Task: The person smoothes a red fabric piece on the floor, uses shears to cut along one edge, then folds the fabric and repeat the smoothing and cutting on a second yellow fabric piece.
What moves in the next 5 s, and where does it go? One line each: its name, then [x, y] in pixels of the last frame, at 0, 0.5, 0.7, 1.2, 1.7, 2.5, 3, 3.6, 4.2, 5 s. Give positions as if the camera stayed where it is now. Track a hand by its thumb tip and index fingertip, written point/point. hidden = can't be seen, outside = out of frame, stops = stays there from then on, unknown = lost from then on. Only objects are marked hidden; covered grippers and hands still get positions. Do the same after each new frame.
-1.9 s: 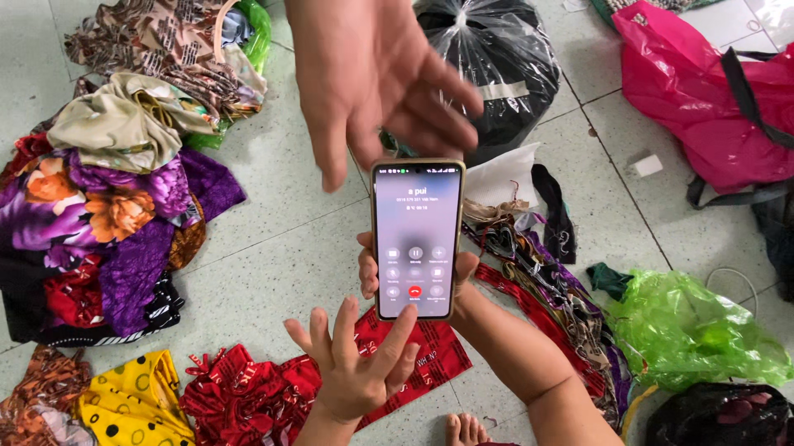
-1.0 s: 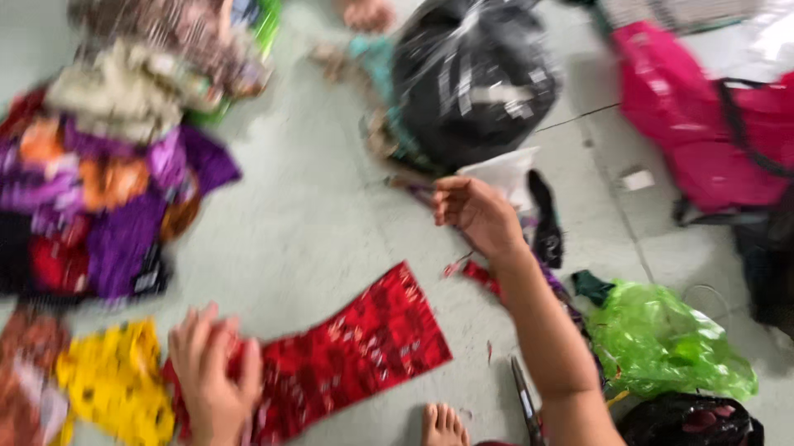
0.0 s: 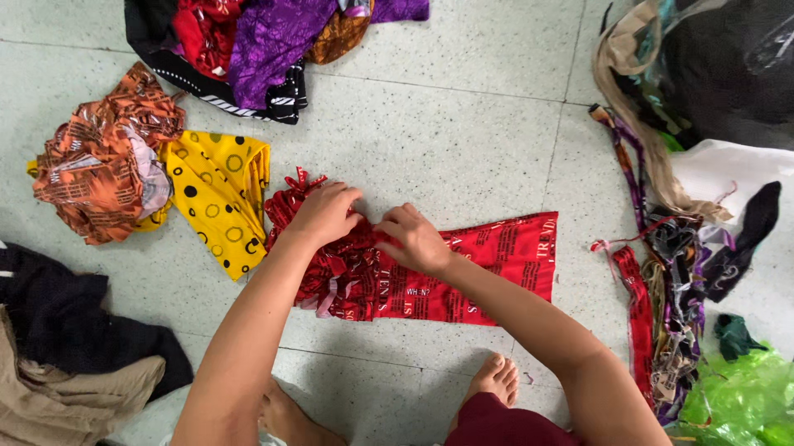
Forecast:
red lettered fabric piece: [403, 279] [403, 283] [401, 284] [403, 281] [404, 270] [419, 265] [427, 271] [445, 266] [419, 319] [417, 275]
left hand: [359, 223]/[361, 206] [347, 227]/[347, 221] [346, 232]/[346, 226] [338, 240]/[349, 236] [349, 242]/[350, 229] [345, 231]/[345, 219] [334, 290]/[340, 271] [313, 293]/[319, 286] [287, 278]/[298, 270] [339, 237]/[330, 206]
right hand: [378, 251]/[377, 236] [351, 252]/[355, 247] [353, 256]/[353, 250] [353, 249]/[356, 243] [424, 264]/[419, 249] [541, 226]/[549, 219] [580, 244]/[588, 236] [640, 270]/[639, 260] [565, 282]/[566, 280] [460, 280]/[475, 238]

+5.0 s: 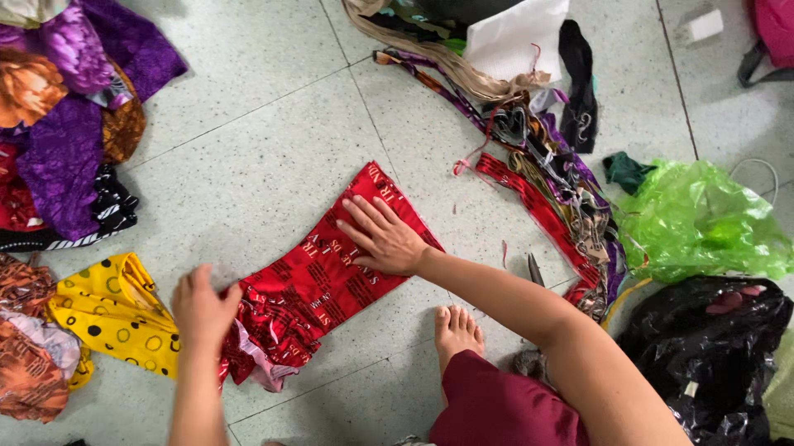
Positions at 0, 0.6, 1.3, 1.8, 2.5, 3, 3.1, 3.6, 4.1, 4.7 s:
red lettered fabric piece: [316, 285] [306, 278] [296, 275] [312, 270] [321, 278] [321, 282] [320, 283] [304, 286] [140, 237] [252, 214]
large metal shears: [536, 275] [536, 275] [549, 325] [550, 325] [556, 323] [549, 322] stops
left hand: [238, 292]/[212, 271] [396, 234]/[380, 195] [354, 191]/[344, 185] [390, 339]/[391, 341] [290, 248]/[287, 240] [248, 289]/[241, 284] [252, 293]/[243, 288] [215, 337]/[202, 333] outside [327, 313]/[321, 294]
right hand: [348, 269]/[335, 227] [436, 298]/[423, 283] [541, 344]/[542, 336] [437, 333]/[441, 316] [450, 322]/[450, 309] [372, 175]/[364, 155] [366, 176]/[370, 163] [374, 168]/[372, 165] [361, 144]/[346, 151] [455, 254]/[447, 251]

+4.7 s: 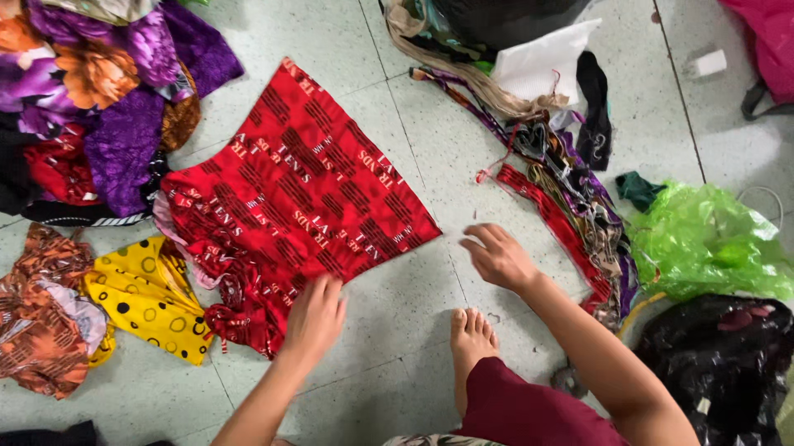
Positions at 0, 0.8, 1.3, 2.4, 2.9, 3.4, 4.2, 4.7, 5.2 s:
large metal shears: [567, 378] [559, 329] [565, 333] [478, 302] [487, 304] [479, 293] [477, 290] stops
left hand: [344, 307]/[340, 288] [411, 273]/[415, 236] [430, 269]/[435, 233] [421, 245]/[427, 250] [434, 233]/[432, 243] stops
right hand: [471, 254]/[464, 251] [561, 367]/[580, 335] [573, 377]/[590, 359] [480, 331]/[485, 332] [480, 330]/[492, 342] [479, 316]/[485, 322] [464, 307]/[484, 321] [466, 297]/[481, 308] [458, 298]/[479, 314]

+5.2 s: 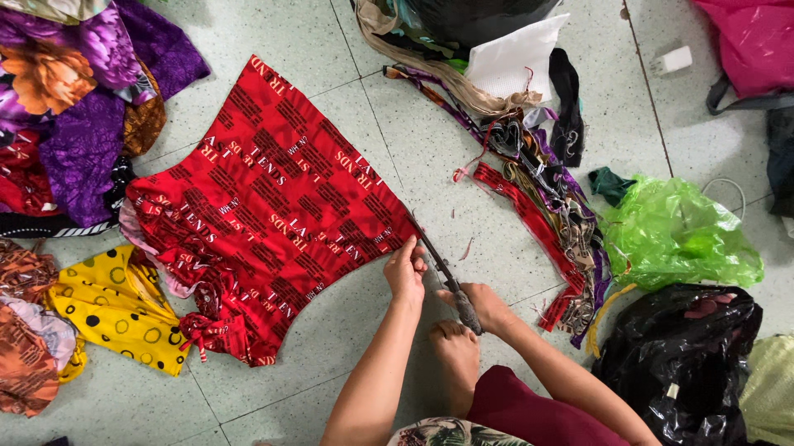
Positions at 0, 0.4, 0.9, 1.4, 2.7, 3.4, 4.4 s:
red lettered fabric piece: [264, 213] [265, 212] [264, 212] [262, 213] [265, 217] [248, 288] [177, 276]
large metal shears: [454, 287] [453, 280] [445, 270] [448, 265] [520, 264] stops
left hand: [415, 238]/[414, 250] [415, 237]/[413, 248] [416, 238]/[415, 252] [411, 237]/[412, 248] [282, 351]/[267, 329] [218, 397]/[208, 371] outside
right hand: [439, 299]/[461, 315] [444, 300]/[462, 313] [438, 290]/[450, 289] [443, 286]/[455, 299] [441, 274]/[418, 259] [398, 273]/[400, 266] [413, 199]/[408, 180]

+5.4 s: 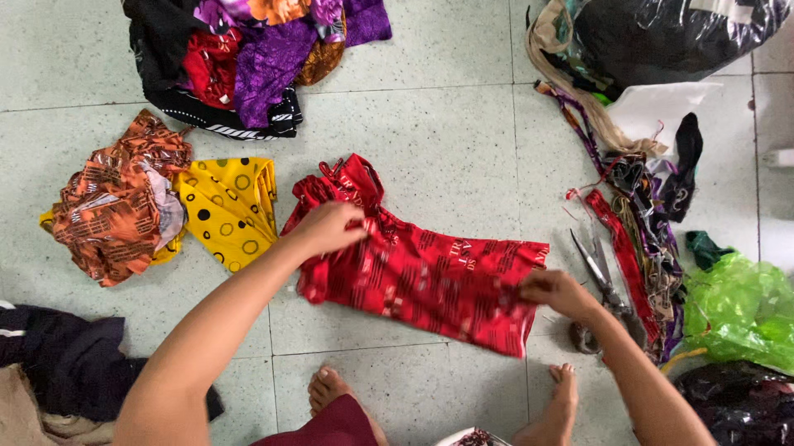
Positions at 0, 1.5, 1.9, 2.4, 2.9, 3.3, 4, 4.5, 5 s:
red lettered fabric piece: [409, 273] [410, 267] [406, 264] [405, 259] [408, 262] [412, 263] [368, 236] [343, 241] [358, 208]
left hand: [366, 245]/[362, 237] [372, 222]/[370, 215] [369, 219]/[377, 205] [368, 218]/[373, 209] [367, 215]/[369, 203] [346, 245]/[344, 234] [262, 262]/[261, 249] [215, 273]/[211, 256] [241, 234]/[243, 224]
right hand: [520, 298]/[514, 293] [518, 278]/[525, 272] [519, 276]/[527, 270] [545, 256]/[557, 248] [527, 245]/[539, 244] [548, 258]/[565, 250] [510, 241]/[529, 230] [537, 243]/[555, 224] [548, 209]/[550, 202]

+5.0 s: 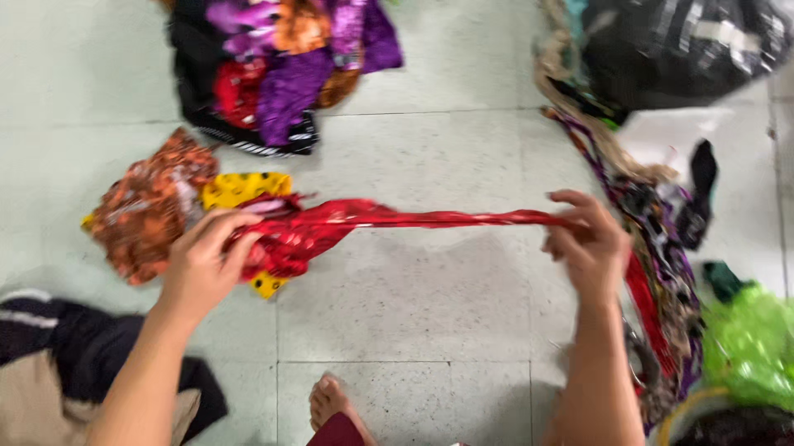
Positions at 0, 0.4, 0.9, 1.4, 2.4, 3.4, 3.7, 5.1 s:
red lettered fabric piece: [366, 217] [393, 257] [405, 305] outside hidden hidden hidden hidden
yellow circle-print fabric piece: [246, 196] [246, 196] [246, 196] [246, 196] [291, 241] [333, 245] [341, 240] [344, 242]
orange patterned fabric piece: [149, 208] [149, 208] [149, 208] [149, 208] [175, 206] [134, 200] stops
left hand: [259, 233]/[262, 224] [320, 274]/[322, 268] [319, 270]/[322, 250] [239, 261]/[240, 262] [162, 220]/[156, 188] [196, 232]/[206, 218] [242, 221]/[234, 207] [284, 224]/[284, 220]
right hand: [552, 230]/[553, 223] [524, 275]/[528, 262] [442, 303]/[424, 281] [422, 55]/[410, 32] [433, 273]/[438, 268] [517, 233]/[517, 223] [498, 227]/[501, 222] [485, 261]/[488, 252]

